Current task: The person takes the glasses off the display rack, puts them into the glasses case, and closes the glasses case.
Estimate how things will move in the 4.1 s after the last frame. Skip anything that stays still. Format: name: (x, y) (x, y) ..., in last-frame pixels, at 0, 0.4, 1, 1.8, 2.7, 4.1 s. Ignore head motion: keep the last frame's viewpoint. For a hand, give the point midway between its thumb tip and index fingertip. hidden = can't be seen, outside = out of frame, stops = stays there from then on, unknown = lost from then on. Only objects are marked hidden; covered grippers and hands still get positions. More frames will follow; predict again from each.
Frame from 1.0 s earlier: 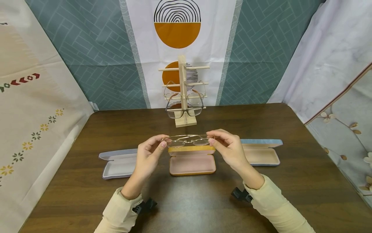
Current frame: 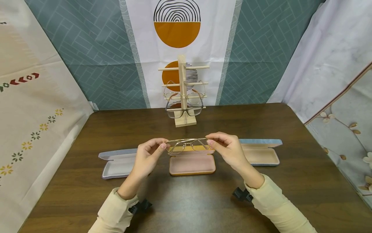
gold wire-frame glasses with large lenses: (188, 145) (188, 146) (185, 150) (179, 153) (170, 157) (158, 161)
left hand: (165, 144) (165, 145) (163, 148) (157, 152) (148, 156) (139, 160)
right hand: (206, 140) (205, 141) (202, 145) (195, 149) (185, 154) (174, 160)

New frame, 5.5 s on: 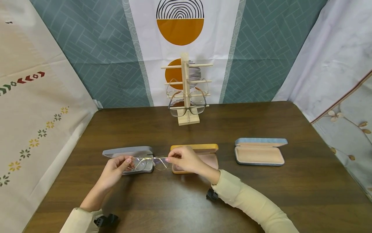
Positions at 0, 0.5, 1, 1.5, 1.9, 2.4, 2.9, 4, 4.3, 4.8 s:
gold wire-frame glasses with large lenses: (150, 162) (144, 162) (141, 162) (138, 162) (136, 162) (133, 161) (128, 162) (130, 163) stops
left hand: (131, 160) (127, 161) (124, 160) (119, 160) (116, 160) (112, 160) stops
right hand: (165, 161) (161, 162) (158, 162) (154, 163) (151, 164) (147, 162) (143, 162) (145, 160) stops

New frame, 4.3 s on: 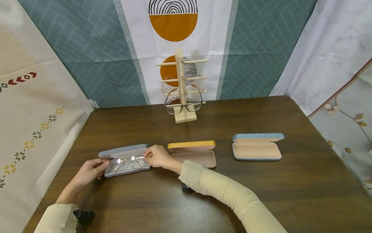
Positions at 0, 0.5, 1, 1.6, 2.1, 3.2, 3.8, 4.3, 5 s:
left hand: (107, 164) (108, 162) (100, 161) (100, 154) (101, 153) (101, 157) (101, 162) (101, 163) (103, 158)
right hand: (143, 160) (145, 159) (142, 154) (140, 149) (140, 148) (140, 154) (140, 158) (141, 160) (143, 160)

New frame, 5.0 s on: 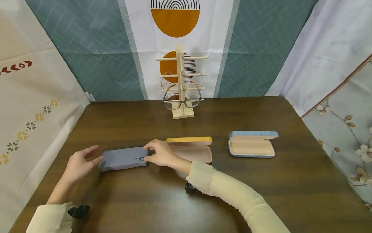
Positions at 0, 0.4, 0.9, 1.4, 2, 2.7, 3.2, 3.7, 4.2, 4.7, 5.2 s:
gray-lavender glasses case: (124, 159) (112, 163) stops
left hand: (100, 152) (110, 143) (127, 140) (138, 137) (145, 134) (148, 127) (150, 122) (152, 116) (152, 111) (154, 107) (154, 103)
right hand: (141, 154) (148, 147) (159, 142) (170, 138) (181, 130) (192, 121) (196, 114) (198, 108) (200, 104) (201, 99) (201, 97)

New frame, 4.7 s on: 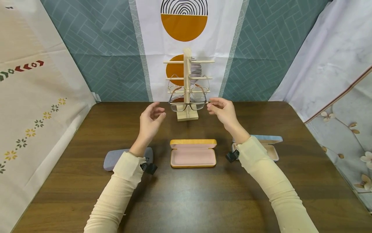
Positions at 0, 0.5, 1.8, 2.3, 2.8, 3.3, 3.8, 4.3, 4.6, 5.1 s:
left hand: (161, 108) (161, 104) (166, 87) (168, 88) (169, 88) (168, 88) (168, 89) stops
right hand: (207, 102) (207, 99) (206, 89) (205, 89) (206, 89) stops

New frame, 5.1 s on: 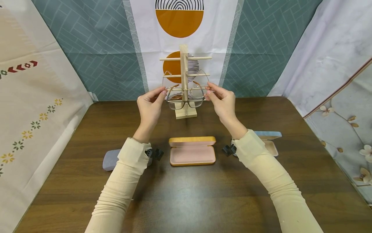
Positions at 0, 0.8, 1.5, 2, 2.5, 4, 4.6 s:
thin metal-frame glasses with oval lenses: (186, 92) (187, 97) (187, 102) (187, 107) (189, 111) (189, 122) (191, 125)
left hand: (163, 89) (164, 94) (164, 101) (164, 105) (165, 110) (166, 123) (167, 126)
right hand: (206, 87) (207, 91) (208, 97) (209, 101) (210, 106) (211, 118) (210, 121)

